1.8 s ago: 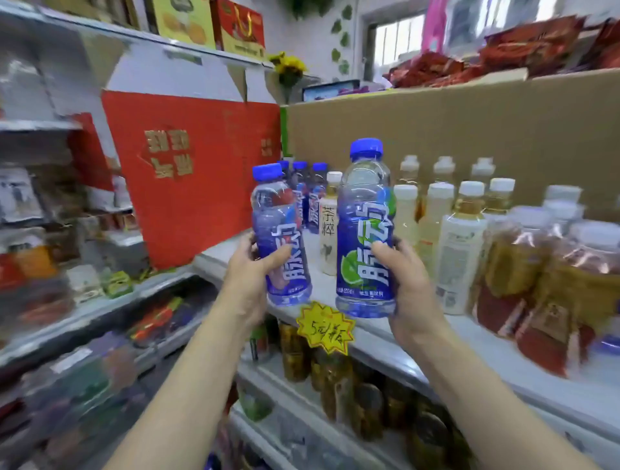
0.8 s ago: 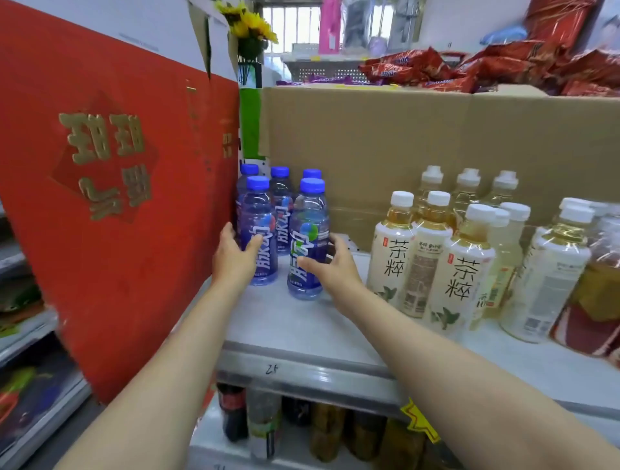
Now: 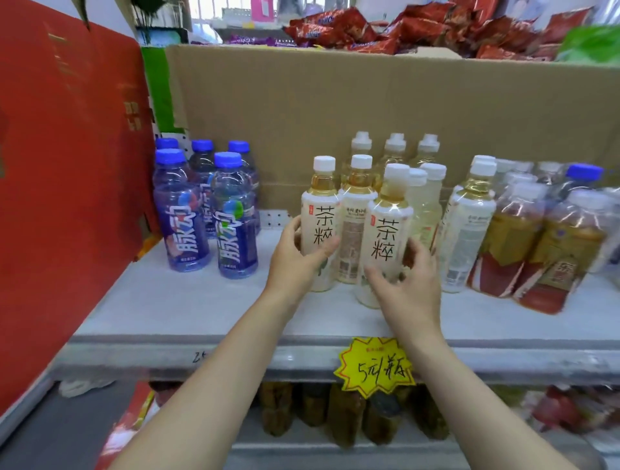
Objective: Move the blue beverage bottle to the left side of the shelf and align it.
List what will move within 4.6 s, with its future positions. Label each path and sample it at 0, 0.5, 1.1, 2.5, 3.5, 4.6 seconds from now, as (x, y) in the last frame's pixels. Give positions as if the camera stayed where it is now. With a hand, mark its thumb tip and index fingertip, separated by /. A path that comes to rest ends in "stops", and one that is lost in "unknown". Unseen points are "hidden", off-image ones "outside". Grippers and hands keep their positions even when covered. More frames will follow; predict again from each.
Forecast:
white tea bottle with green leaves: (321, 225) (319, 224) outside outside outside hidden
white tea bottle with green leaves: (385, 238) (398, 221) outside outside outside outside
left hand: (337, 240)/(314, 218) (337, 248)/(311, 220) outside outside outside outside
right hand: (366, 267)/(399, 235) (384, 256)/(397, 229) outside outside outside outside

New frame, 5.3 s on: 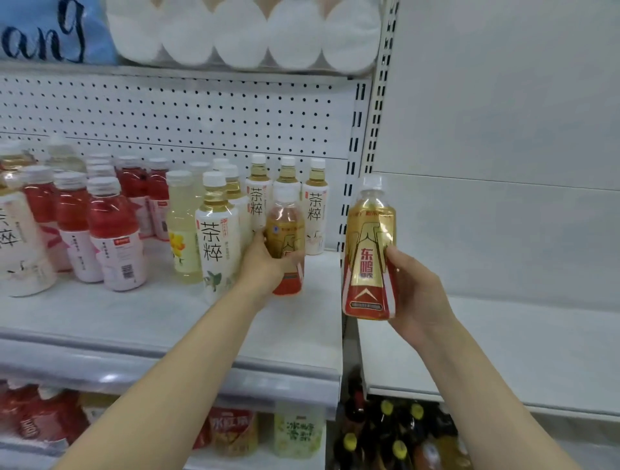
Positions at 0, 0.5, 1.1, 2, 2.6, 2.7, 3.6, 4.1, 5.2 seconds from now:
gold and red energy drink bottle: (286, 240) (268, 258) outside outside outside outside outside outside outside
gold and red energy drink bottle: (370, 250) (328, 289) outside outside outside outside outside outside outside
left hand: (305, 250)/(278, 229) (284, 264)/(275, 254) outside outside outside outside outside outside outside
right hand: (383, 253)/(358, 248) (322, 293)/(313, 288) outside outside outside outside outside outside outside

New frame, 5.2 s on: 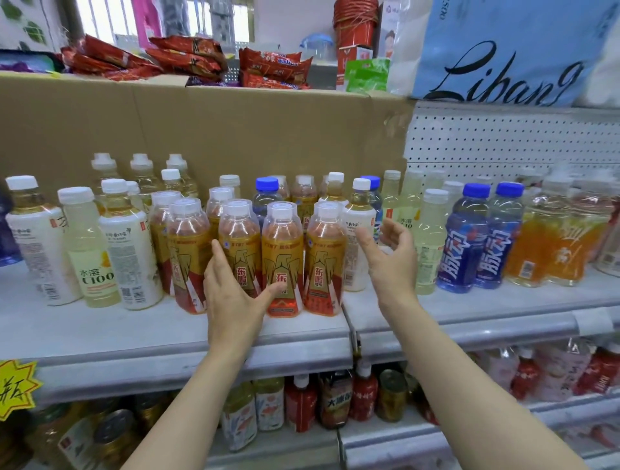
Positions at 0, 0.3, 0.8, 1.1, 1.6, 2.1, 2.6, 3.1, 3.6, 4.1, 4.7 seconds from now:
white tea bottle with pale flowers: (357, 237) (359, 237) (402, 228) (326, 295) (241, 319) (239, 325) (434, 311) outside outside outside outside
white tea bottle with green leaves: (129, 247) (129, 247) (129, 247) (129, 247) (129, 247) (136, 244) (307, 237) outside outside outside outside
left hand: (285, 280)/(211, 239) (285, 280)/(212, 239) (286, 279)/(211, 241) (261, 272)/(208, 243) (153, 257)/(105, 246) (161, 254)/(113, 251) (312, 239)/(303, 227) outside outside outside outside
right hand: (356, 229)/(381, 220) (344, 221)/(369, 207) (437, 193)/(404, 197) (343, 224)/(298, 257) (222, 292)/(216, 293) (225, 295)/(216, 298) (453, 272)/(405, 282) outside outside outside outside

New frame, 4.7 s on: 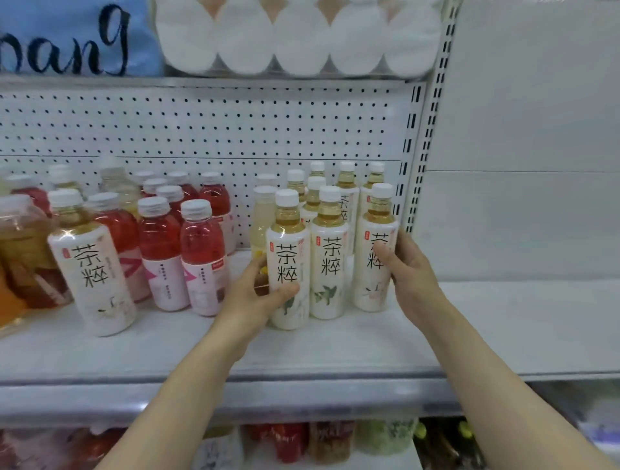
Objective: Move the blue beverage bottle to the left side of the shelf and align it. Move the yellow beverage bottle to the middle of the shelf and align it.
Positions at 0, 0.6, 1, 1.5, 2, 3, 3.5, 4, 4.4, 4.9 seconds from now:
white tea bottle with pale flowers: (375, 249) (402, 242) (402, 242) (402, 242) (402, 242) (402, 242) (402, 242) hidden hidden hidden
white tea bottle with green leaves: (289, 262) (331, 244) (328, 236) (328, 236) (328, 236) (328, 236) (328, 236) hidden hidden hidden
pale yellow C100 bottle: (263, 233) (263, 233) (271, 243) (308, 279) (335, 268) (335, 266) (285, 260) outside outside outside
pale yellow C100 bottle: (266, 183) (266, 183) (266, 183) (266, 183) (266, 183) (280, 271) (180, 285) outside outside outside
left hand: (297, 285)/(283, 254) (333, 260)/(317, 247) (282, 212)/(250, 201) (341, 270)/(303, 242) (265, 186)/(240, 188) (301, 310)/(281, 278) (190, 313)/(199, 284) outside outside outside
right hand: (375, 246)/(377, 224) (401, 240)/(401, 219) (412, 237)/(427, 229) (300, 323)/(317, 283) (321, 307)/(344, 273) (323, 304)/(346, 270) (284, 293)/(273, 275) outside outside outside

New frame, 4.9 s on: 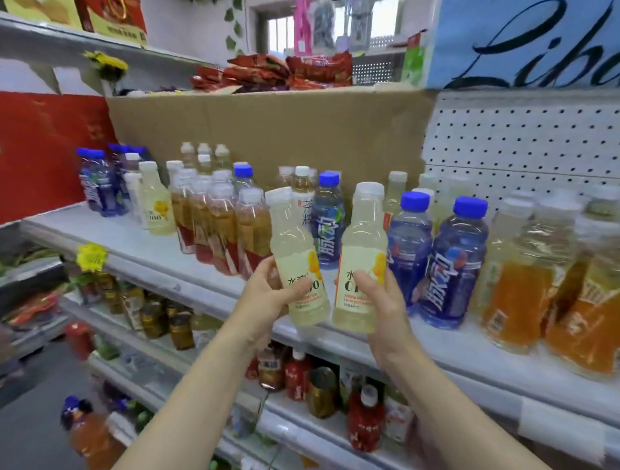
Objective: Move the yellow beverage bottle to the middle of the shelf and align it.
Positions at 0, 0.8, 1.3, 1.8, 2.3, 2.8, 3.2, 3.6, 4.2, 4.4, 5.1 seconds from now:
pale yellow C100 bottle: (361, 260) (377, 268) (379, 271) (356, 261) (346, 252) stops
pale yellow C100 bottle: (297, 259) (341, 243) stops
blue lime drink bottle: (328, 221) (328, 221) (330, 227) (292, 242) (298, 243) (314, 244) (313, 243) (310, 243) (294, 232) (237, 202) (80, 195)
blue peach drink bottle: (408, 252) (408, 252) (408, 252) (408, 252) (408, 252) (400, 255) (385, 256) (383, 267) (348, 216) (227, 174) (53, 179)
left hand: (312, 286)/(295, 261) (336, 272)/(333, 246) (336, 172)/(322, 163) (300, 188)/(290, 168) (290, 217)/(291, 198) (299, 217)/(311, 201) (299, 218)/(308, 200) (293, 219)/(308, 205) (275, 259)/(275, 226) (217, 229)/(213, 200) (77, 212)/(64, 189)
right hand: (353, 279)/(352, 261) (360, 288)/(394, 271) (366, 288)/(397, 268) (341, 282)/(375, 264) (347, 265)/(384, 262) (388, 223)/(444, 210) (385, 239)/(427, 216) (393, 254)/(443, 228) (353, 226)/(407, 234) (264, 189)/(285, 193) (65, 191)/(94, 189)

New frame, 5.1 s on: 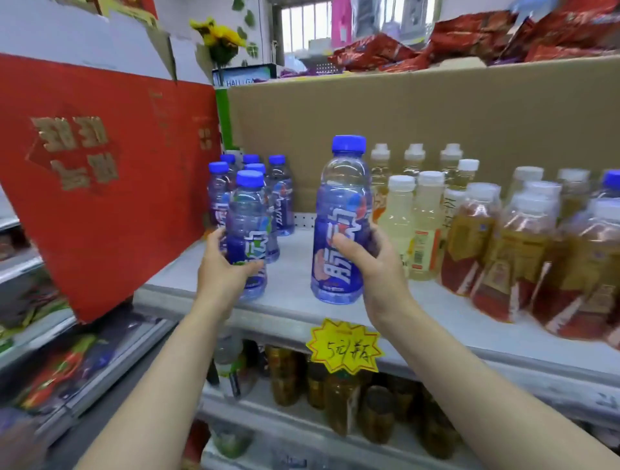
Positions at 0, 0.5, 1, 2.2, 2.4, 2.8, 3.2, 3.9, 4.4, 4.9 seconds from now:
blue lime drink bottle: (248, 236) (219, 221) (231, 227) stops
blue peach drink bottle: (342, 223) (263, 228) (269, 215) stops
white tea bottle with pale flowers: (353, 219) (353, 219) (353, 219) (498, 240) (483, 244) (494, 243) (494, 259) (539, 263) (528, 263) (533, 263)
pale yellow C100 bottle: (398, 225) (398, 225) (398, 225) (392, 230) (385, 219) (388, 174) stops
pale yellow C100 bottle: (426, 227) (426, 227) (426, 227) (426, 227) (426, 227) (428, 225) (412, 229) (382, 211) stops
white tea bottle with green leaves: (455, 204) (455, 204) (455, 204) (455, 204) (455, 204) (455, 204) (455, 204) (455, 204) (437, 213) (435, 252)
left hand: (265, 267)/(234, 231) (228, 247)/(208, 220) (282, 180)/(267, 158) (417, 238)/(391, 212) (409, 226)/(383, 201) (448, 195)/(403, 168) (435, 216)/(412, 207) (471, 143)/(459, 152) (463, 154)/(463, 156) (464, 182)/(456, 181)
right hand: (331, 241)/(340, 229) (255, 245)/(282, 228) (320, 225)/(332, 214) (470, 279)/(482, 255) (467, 284)/(468, 259) (483, 276)/(472, 252) (497, 279)/(476, 259) (531, 294)/(520, 260) (523, 292)/(513, 263) (529, 293)/(510, 272)

